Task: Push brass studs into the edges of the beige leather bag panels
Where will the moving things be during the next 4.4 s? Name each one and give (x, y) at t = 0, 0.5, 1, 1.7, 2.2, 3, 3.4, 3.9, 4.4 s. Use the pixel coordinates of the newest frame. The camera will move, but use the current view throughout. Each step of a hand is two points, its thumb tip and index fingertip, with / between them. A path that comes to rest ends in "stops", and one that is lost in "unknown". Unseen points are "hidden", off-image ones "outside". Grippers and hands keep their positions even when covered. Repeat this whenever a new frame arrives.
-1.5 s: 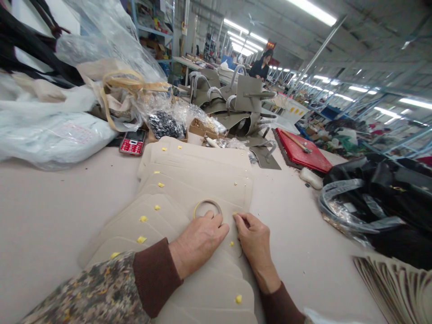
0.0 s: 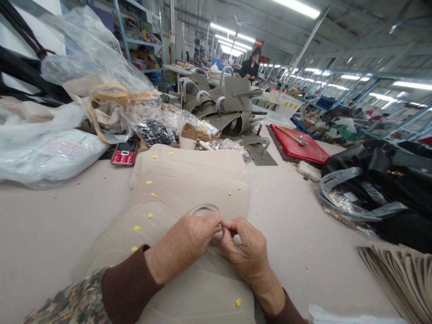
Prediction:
left hand: (215, 229)/(217, 232) (211, 229)/(211, 235) (208, 230)/(211, 232) (207, 227)/(211, 231) (215, 224)/(229, 213) (218, 226)/(218, 234) (215, 224)/(215, 230) stops
right hand: (229, 230)/(221, 233) (234, 217)/(234, 221) (229, 219)/(227, 219) (229, 222)/(226, 226) (234, 221)/(233, 226) (230, 230)/(225, 233) (236, 210)/(236, 215) (231, 210)/(230, 216) (234, 216)/(230, 217)

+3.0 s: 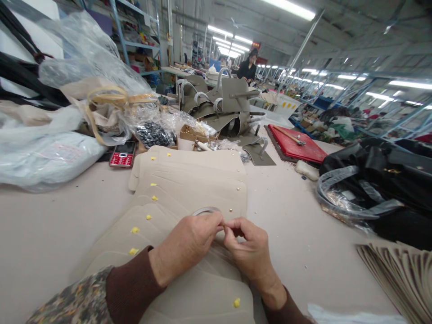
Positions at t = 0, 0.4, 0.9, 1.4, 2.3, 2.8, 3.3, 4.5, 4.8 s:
thin roll of yellow tape: (207, 219) (201, 209) (201, 210) (201, 211) (206, 215) (209, 216) (200, 206) (202, 212) (209, 212)
beige leather bag panel: hidden hidden hidden hidden hidden hidden (193, 209) (194, 211) (194, 218)
left hand: (216, 226)/(217, 234) (213, 224)/(214, 230) (212, 226)/(213, 230) (211, 226)/(213, 230) (219, 226)/(227, 211) (221, 227)/(223, 235) (212, 220)/(213, 223) (214, 225)/(215, 230) (218, 227)/(225, 225)
right hand: (229, 230)/(224, 233) (234, 211)/(235, 215) (229, 210)/(229, 216) (232, 216)/(229, 218) (229, 226)/(221, 225) (229, 220)/(228, 224) (236, 221)/(236, 226) (236, 223)/(232, 227) (235, 235)/(232, 244)

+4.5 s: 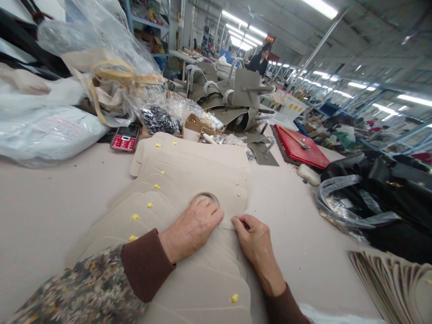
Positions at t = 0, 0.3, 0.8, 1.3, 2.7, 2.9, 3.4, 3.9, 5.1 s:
thin roll of yellow tape: (204, 205) (212, 206) (215, 210) (216, 208) (206, 201) (210, 202) (211, 205) (210, 206) (197, 203)
beige leather bag panel: hidden hidden (199, 191) (199, 191) (195, 196) (193, 204) hidden hidden hidden
left hand: (215, 220)/(215, 225) (221, 222)/(228, 221) (223, 226)/(232, 218) (225, 221)/(226, 227) (214, 217)/(216, 223) (218, 215)/(226, 214) (221, 219)/(230, 203) (220, 217)/(220, 225) (204, 219)/(208, 223)
right hand: (237, 220)/(232, 223) (235, 232)/(231, 240) (234, 226)/(227, 230) (236, 213)/(235, 219) (235, 212)/(233, 217) (235, 227)/(234, 233) (232, 220)/(227, 214) (229, 218)/(225, 220) (229, 224)/(227, 232)

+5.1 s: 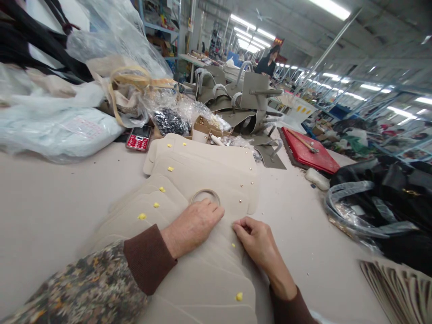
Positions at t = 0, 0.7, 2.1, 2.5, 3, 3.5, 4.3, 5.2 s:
thin roll of yellow tape: (205, 202) (208, 203) (215, 215) (219, 209) (210, 207) (209, 208) (209, 212) (220, 211)
left hand: (212, 218)/(215, 222) (214, 220)/(216, 224) (227, 232)/(236, 218) (230, 225)/(230, 234) (221, 225)/(221, 229) (218, 225)/(219, 230) (226, 229)/(224, 231) (231, 224)/(239, 214)
right hand: (236, 225)/(234, 232) (235, 226)/(233, 229) (237, 229)/(230, 230) (241, 222)/(239, 227) (238, 213)/(236, 219) (237, 212)/(238, 206) (231, 222)/(231, 228) (239, 226)/(233, 228)

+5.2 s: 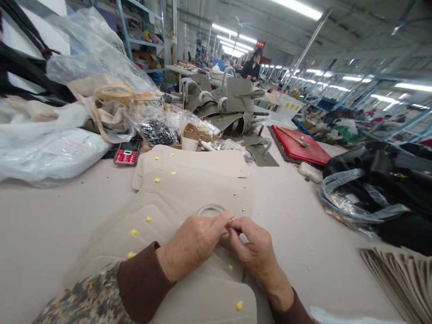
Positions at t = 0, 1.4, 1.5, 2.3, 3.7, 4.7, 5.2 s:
thin roll of yellow tape: (213, 217) (203, 210) (203, 211) (211, 213) (207, 210) stops
beige leather bag panel: hidden hidden hidden (204, 192) (198, 196) (198, 196) (194, 207)
left hand: (224, 229)/(232, 218) (212, 223)/(218, 227) (212, 223)/(217, 228) (223, 225)/(234, 211) (218, 226)/(218, 231) (218, 230)/(218, 233) (216, 226)/(220, 229)
right hand: (233, 230)/(227, 233) (234, 217)/(234, 215) (236, 218)/(237, 220) (238, 222)/(232, 222) (233, 207)/(233, 213) (234, 209)/(234, 214) (230, 226)/(231, 233)

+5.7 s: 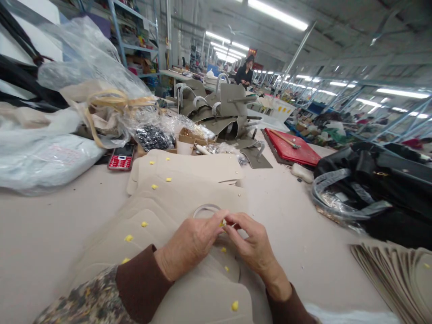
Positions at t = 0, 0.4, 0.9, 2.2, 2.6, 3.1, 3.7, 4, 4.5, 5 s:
thin roll of yellow tape: (207, 216) (208, 217) (202, 207) (205, 210) (205, 210) (206, 208) (208, 208) (210, 206) (209, 214) (205, 214)
beige leather bag panel: (198, 200) (198, 200) (198, 200) (196, 204) (196, 205) (195, 210) (188, 213) (188, 213) hidden hidden
beige leather bag panel: hidden hidden hidden hidden hidden (202, 195) (194, 202) (189, 204) stops
left hand: (219, 229)/(227, 212) (219, 227)/(219, 233) (214, 221)/(215, 224) (217, 222)/(218, 228) (218, 224)/(218, 229) (219, 224)/(219, 228) (220, 223)/(221, 227) (218, 222)/(228, 216) (218, 228)/(227, 220) (214, 222)/(215, 230)
right hand: (230, 228)/(223, 225) (230, 229)/(224, 231) (242, 215)/(243, 222) (245, 215)/(246, 225) (239, 223)/(237, 221) (238, 236)/(237, 242) (244, 220)/(237, 213) (241, 217)/(237, 213) (229, 227)/(222, 231) (229, 217)/(231, 224)

